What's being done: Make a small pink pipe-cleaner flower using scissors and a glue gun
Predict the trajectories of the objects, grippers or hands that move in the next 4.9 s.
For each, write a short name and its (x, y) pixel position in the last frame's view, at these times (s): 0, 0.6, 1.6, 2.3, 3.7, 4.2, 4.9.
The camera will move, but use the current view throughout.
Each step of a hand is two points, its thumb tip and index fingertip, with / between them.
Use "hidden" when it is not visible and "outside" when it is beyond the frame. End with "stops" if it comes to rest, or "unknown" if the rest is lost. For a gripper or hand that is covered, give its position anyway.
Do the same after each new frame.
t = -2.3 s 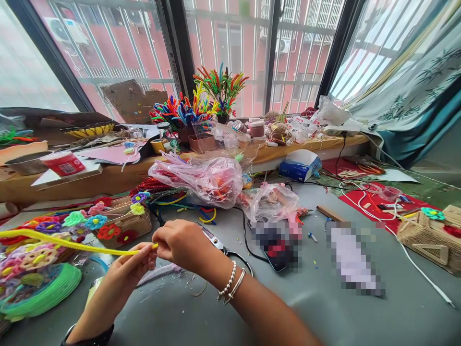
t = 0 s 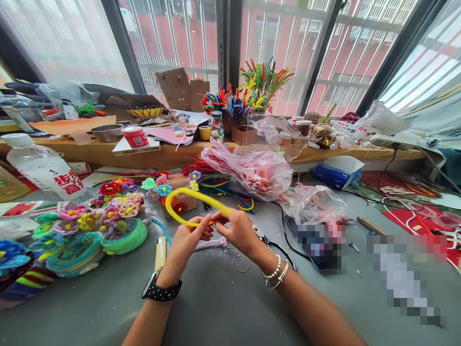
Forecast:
yellow pipe cleaner: (170, 197) (135, 233) (151, 234) (132, 235) (180, 185) (182, 185) (169, 186)
left hand: (200, 220)/(199, 227) (201, 224)/(199, 227) (200, 225)/(196, 226) (201, 223)/(201, 227) (201, 226)/(196, 224) (193, 226)/(189, 225) (187, 220)/(187, 221)
right hand: (202, 226)/(196, 226) (199, 223)/(198, 223) (199, 222)/(197, 223) (199, 224)/(197, 224) (204, 223)/(206, 229) (225, 236)/(225, 237) (216, 240)/(219, 245)

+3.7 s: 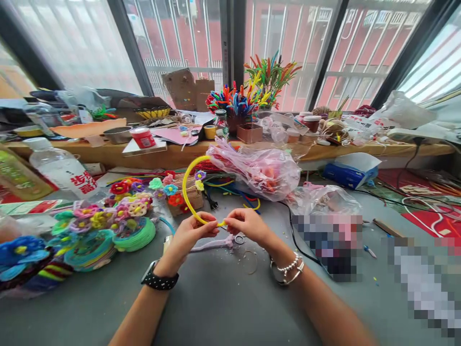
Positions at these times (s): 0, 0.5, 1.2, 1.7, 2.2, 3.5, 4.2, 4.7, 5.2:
yellow pipe cleaner: (184, 185) (189, 184) (176, 185) (181, 177) (192, 180) (210, 184) (202, 186) (202, 206) (202, 206)
small silver scissors: (238, 238) (234, 234) (236, 227) (225, 243) (229, 251) (232, 250) (234, 252) (230, 263) (237, 254)
left hand: (206, 225)/(201, 224) (198, 225)/(194, 224) (192, 220)/(192, 220) (198, 227)/(197, 228) (200, 233)/(198, 237) (206, 234)/(204, 241) (197, 224)/(195, 238) (209, 244)/(211, 244) (197, 225)/(194, 225)
right hand: (209, 222)/(211, 229) (231, 236)/(231, 236) (221, 240)/(224, 245) (214, 262)/(218, 268) (210, 269)/(227, 269) (213, 262)/(232, 266) (213, 261)/(231, 268) (215, 278)/(229, 277) (217, 264)/(229, 261)

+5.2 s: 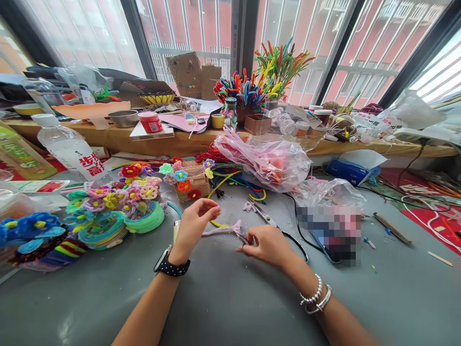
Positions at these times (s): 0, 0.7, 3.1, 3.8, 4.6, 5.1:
small silver scissors: (245, 240) (240, 213) stops
pink glue gun with long glue stick: hidden hidden (324, 184) (322, 174) (351, 170) (297, 188)
small pink glue gun: hidden hidden (372, 226) (376, 226) (385, 225) (385, 225)
right hand: (224, 249)/(235, 247) (230, 219)/(229, 212) (341, 207)/(352, 213) (315, 183)/(314, 180) (337, 188)/(344, 183) (280, 208)/(286, 201)

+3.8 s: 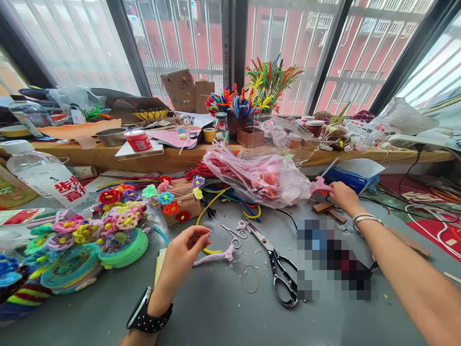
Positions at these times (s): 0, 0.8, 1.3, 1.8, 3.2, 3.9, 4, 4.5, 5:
pink glue gun with long glue stick: (321, 185) (351, 184) (293, 211) (400, 181) (358, 202) (359, 196) (361, 196) (369, 185) (371, 188)
small pink glue gun: (387, 251) (400, 259) stops
right hand: (315, 195)/(313, 192) (338, 205)/(345, 199) (277, 234)/(283, 224) (366, 204)/(377, 199) (349, 227)/(341, 217) (343, 222)/(338, 207) (341, 224)/(338, 206) (344, 209)/(348, 197) (345, 215)/(349, 201)

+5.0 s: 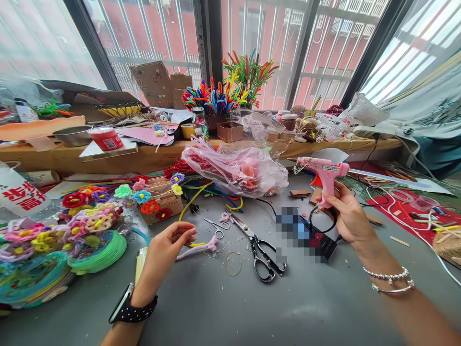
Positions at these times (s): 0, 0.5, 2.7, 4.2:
pink glue gun with long glue stick: (326, 172) (378, 160) (155, 206) (150, 212)
small pink glue gun: (343, 226) (343, 226) (372, 210) (360, 207)
black smartphone: (308, 234) (308, 234) (308, 234) (290, 223)
left hand: (181, 232)/(180, 232) (180, 230)/(185, 229) (156, 225)/(157, 210) (154, 228)/(157, 214)
right hand: (307, 197)/(311, 184) (355, 191)/(355, 178) (346, 209)/(340, 218) (274, 232)/(270, 211)

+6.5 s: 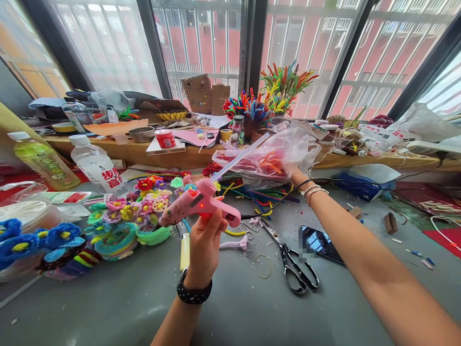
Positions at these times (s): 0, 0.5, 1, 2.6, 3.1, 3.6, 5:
large plastic bag of pink pipe cleaners: hidden hidden (278, 171) (267, 168) (261, 170) (257, 170) (256, 173)
left hand: (203, 214)/(202, 203) (203, 214)/(203, 203) (203, 215)/(204, 205) (210, 215)/(210, 207) (208, 215)/(207, 206) (210, 216)/(210, 206) (210, 216)/(211, 207)

